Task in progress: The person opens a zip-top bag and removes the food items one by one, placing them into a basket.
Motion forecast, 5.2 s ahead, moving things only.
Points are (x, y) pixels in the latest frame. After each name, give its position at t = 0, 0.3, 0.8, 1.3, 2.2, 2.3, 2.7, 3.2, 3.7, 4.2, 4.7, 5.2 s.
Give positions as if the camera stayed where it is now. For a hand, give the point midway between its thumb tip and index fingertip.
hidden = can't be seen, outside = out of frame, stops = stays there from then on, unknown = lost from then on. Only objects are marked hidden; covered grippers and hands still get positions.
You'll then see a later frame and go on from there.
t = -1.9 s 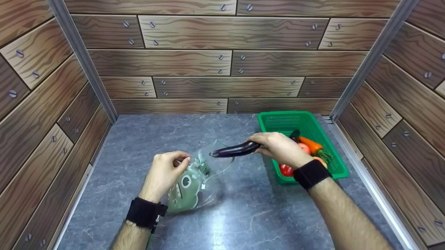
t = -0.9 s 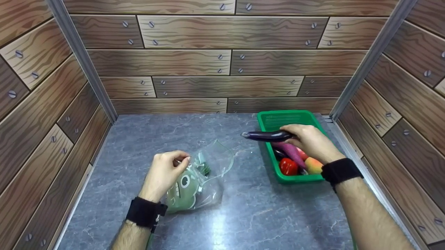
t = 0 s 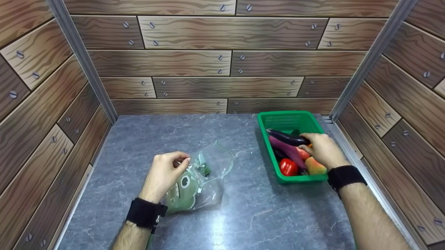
dark purple eggplant: (287, 138) (288, 143) (286, 148) (285, 150) stops
right hand: (303, 145) (302, 148) (298, 154) (298, 150) (270, 146) (264, 147) (250, 152) (231, 161) (219, 169) (215, 171) (217, 176) (219, 181)

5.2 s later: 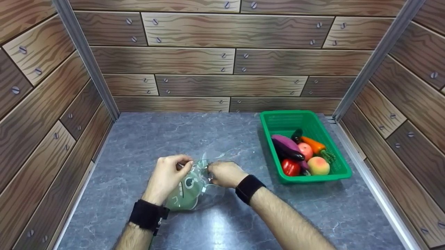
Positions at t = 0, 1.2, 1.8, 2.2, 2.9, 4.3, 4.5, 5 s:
orange carrot with green top: hidden hidden (204, 179) (207, 177) (216, 167) (247, 144) (253, 141) (272, 127)
right hand: (220, 180) (221, 186) (224, 176) (227, 173) (237, 162) (271, 142) (276, 140) (295, 131)

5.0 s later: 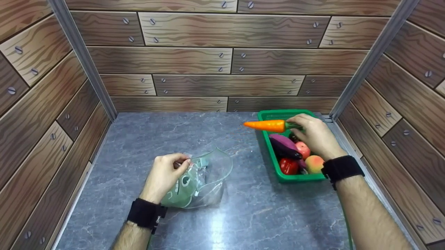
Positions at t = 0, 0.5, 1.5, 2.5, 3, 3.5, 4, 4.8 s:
orange carrot with green top: (270, 126) (283, 122) (287, 132) (284, 126) stops
right hand: (292, 130) (304, 128) (304, 134) (284, 132) (262, 138) (245, 149) (228, 163) (213, 175)

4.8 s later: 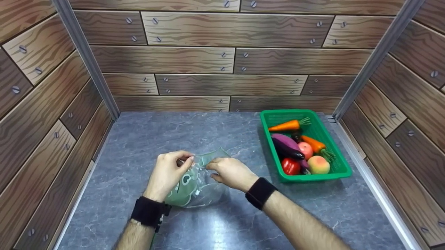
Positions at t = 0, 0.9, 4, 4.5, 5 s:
clear zip-top bag with green cartoon print: (197, 180) (194, 184) (201, 172) (193, 168) (189, 168)
orange carrot with green top: hidden hidden (212, 177) (232, 159) (263, 140)
left hand: (202, 160) (201, 164) (172, 170) (163, 170) (159, 172)
right hand: (215, 175) (212, 185) (238, 173) (256, 158) (286, 143)

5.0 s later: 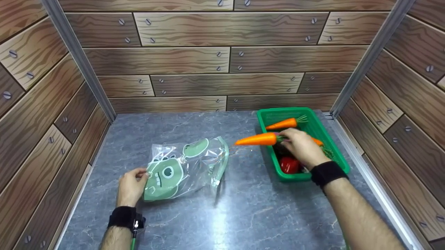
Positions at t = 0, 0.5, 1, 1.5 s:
orange carrot with green top: (260, 140) (287, 124) (286, 129) hidden
right hand: (284, 142) (310, 132) (309, 134) unknown

